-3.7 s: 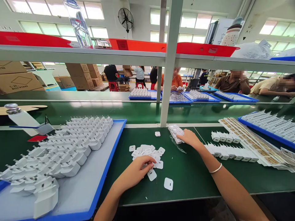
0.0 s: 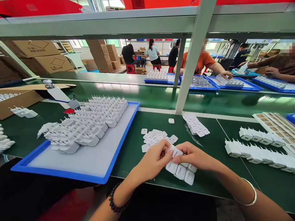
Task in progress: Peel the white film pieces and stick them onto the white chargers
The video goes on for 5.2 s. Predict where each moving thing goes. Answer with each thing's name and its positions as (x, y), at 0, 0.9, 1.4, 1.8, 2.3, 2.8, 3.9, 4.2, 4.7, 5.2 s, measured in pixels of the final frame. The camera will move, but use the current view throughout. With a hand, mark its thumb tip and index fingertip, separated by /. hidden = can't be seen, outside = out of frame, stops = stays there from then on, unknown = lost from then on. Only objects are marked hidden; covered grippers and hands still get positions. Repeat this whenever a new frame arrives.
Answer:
clear film sheet of white square pieces: (181, 166) (177, 161) (175, 160) (176, 155) (177, 158) (178, 153) (177, 153) (177, 155) (178, 155) (178, 161)
left hand: (173, 150)/(170, 155) (168, 147)/(170, 138) (160, 141)/(165, 138) (156, 142)/(160, 135) (164, 148)/(166, 159) (162, 144)/(160, 150) (167, 143)/(170, 136) (171, 145)/(176, 143) (171, 144)/(171, 139) (174, 147)/(180, 149)
right hand: (172, 163)/(175, 164) (169, 154)/(173, 158) (169, 158)/(171, 160) (170, 150)/(170, 153) (169, 154)/(170, 157) (171, 151)/(172, 153) (172, 148)/(172, 151) (172, 152)/(177, 156) (175, 151)/(175, 156) (173, 155)/(172, 159)

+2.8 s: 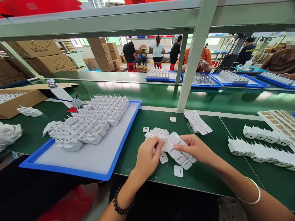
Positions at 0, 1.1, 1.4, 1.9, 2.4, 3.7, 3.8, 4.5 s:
clear film sheet of white square pieces: (180, 151) (179, 151) (179, 153) (180, 154) (180, 159) (180, 158) (180, 159) (183, 157)
left hand: (163, 142)/(162, 148) (168, 142)/(171, 134) (172, 143)/(177, 141) (173, 142)/(173, 138) (176, 146)/(181, 147) (163, 143)/(170, 137) (166, 145)/(173, 140) (162, 135)/(162, 127)
right hand: (173, 149)/(173, 151) (174, 146)/(174, 149) (174, 150)/(179, 154) (176, 150)/(177, 154) (175, 153)/(174, 157) (174, 155)/(173, 156) (174, 154)/(172, 155) (173, 149)/(169, 149)

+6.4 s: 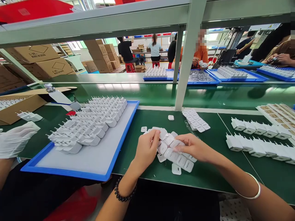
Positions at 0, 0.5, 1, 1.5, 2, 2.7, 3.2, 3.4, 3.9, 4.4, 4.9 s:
clear film sheet of white square pieces: (178, 154) (182, 151) (179, 153) (180, 149) (181, 148) (178, 155) (176, 154) (178, 153) (176, 150) (179, 149) (181, 149)
left hand: (160, 132)/(158, 144) (155, 133)/(159, 131) (167, 142)/(173, 149) (150, 133)/(153, 127) (170, 166)/(186, 150) (170, 143)/(176, 148) (155, 133)/(158, 137) (142, 130)/(146, 130) (169, 144)/(172, 142) (144, 131)/(147, 128) (162, 154)/(179, 139)
right hand: (173, 151)/(171, 153) (175, 143)/(169, 144) (171, 148)/(169, 151) (174, 145)/(168, 145) (177, 143)/(170, 140) (171, 151)/(172, 155) (169, 150)/(165, 150) (173, 149)/(167, 149) (172, 147)/(171, 150) (174, 146)/(168, 145) (174, 143)/(171, 145)

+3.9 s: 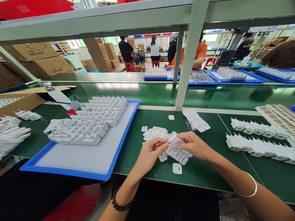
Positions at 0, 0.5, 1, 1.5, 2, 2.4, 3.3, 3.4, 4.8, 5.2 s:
clear film sheet of white square pieces: (177, 150) (180, 148) (182, 148) (179, 151) (179, 154) (182, 151) (181, 155) (182, 152) (180, 153) (181, 150)
small white square piece: hidden hidden hidden hidden hidden hidden (165, 146) (157, 137) (139, 149) (139, 149)
left hand: (170, 144)/(173, 142) (145, 130)/(148, 128) (164, 154)/(180, 139) (170, 145)/(172, 134) (156, 131)/(156, 144) (158, 139)/(163, 135) (166, 139)/(169, 141) (155, 131)/(158, 132) (163, 135)/(163, 137) (170, 142)/(175, 134)
right hand: (173, 146)/(172, 149) (175, 145)/(169, 145) (175, 143)/(172, 144) (173, 148)/(174, 153) (176, 150)/(166, 150) (179, 146)/(169, 144) (177, 151)/(167, 149) (181, 150)/(169, 148) (172, 146)/(170, 149) (172, 143)/(172, 148)

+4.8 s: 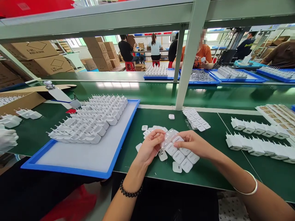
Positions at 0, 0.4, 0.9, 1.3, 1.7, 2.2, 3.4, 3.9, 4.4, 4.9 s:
clear film sheet of white square pieces: (181, 152) (181, 149) (171, 145) (173, 149) (173, 152) (172, 150) (177, 151) (177, 150) (176, 149) (175, 149)
left hand: (163, 133)/(164, 135) (170, 141)/(175, 133) (159, 131)/(162, 134) (163, 137)/(164, 129) (171, 144)/(173, 139) (168, 140)/(167, 134) (164, 145)/(168, 136) (161, 140)/(165, 134) (165, 140)/(164, 128) (167, 140)/(171, 136)
right hand: (172, 145)/(170, 147) (172, 142)/(173, 147) (171, 149)/(170, 150) (170, 151)/(168, 149) (171, 153)/(173, 154) (169, 149)/(179, 152) (171, 148)/(174, 151) (172, 147)/(174, 151) (169, 142)/(172, 148) (170, 148)/(171, 149)

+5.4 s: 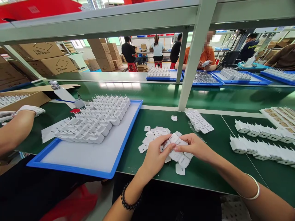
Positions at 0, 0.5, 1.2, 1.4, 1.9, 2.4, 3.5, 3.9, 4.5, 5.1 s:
clear film sheet of white square pieces: (179, 151) (180, 155) (181, 156) (182, 157) (177, 152) (182, 153) (180, 153) (181, 153) (178, 147) (177, 148)
left hand: (174, 143)/(174, 136) (168, 137)/(174, 141) (176, 146)/(177, 136) (175, 145)/(178, 144) (159, 133)/(162, 135) (173, 147)/(175, 135) (179, 153)/(170, 148) (177, 150)/(170, 152) (169, 139)/(164, 145) (170, 140)/(166, 142)
right hand: (174, 149)/(176, 152) (174, 155)/(176, 156) (175, 152)/(181, 156) (175, 152)/(181, 155) (176, 153)/(176, 153) (174, 142)/(182, 151) (173, 140)/(188, 148) (173, 139)/(188, 147) (174, 145)/(175, 148) (175, 143)/(182, 150)

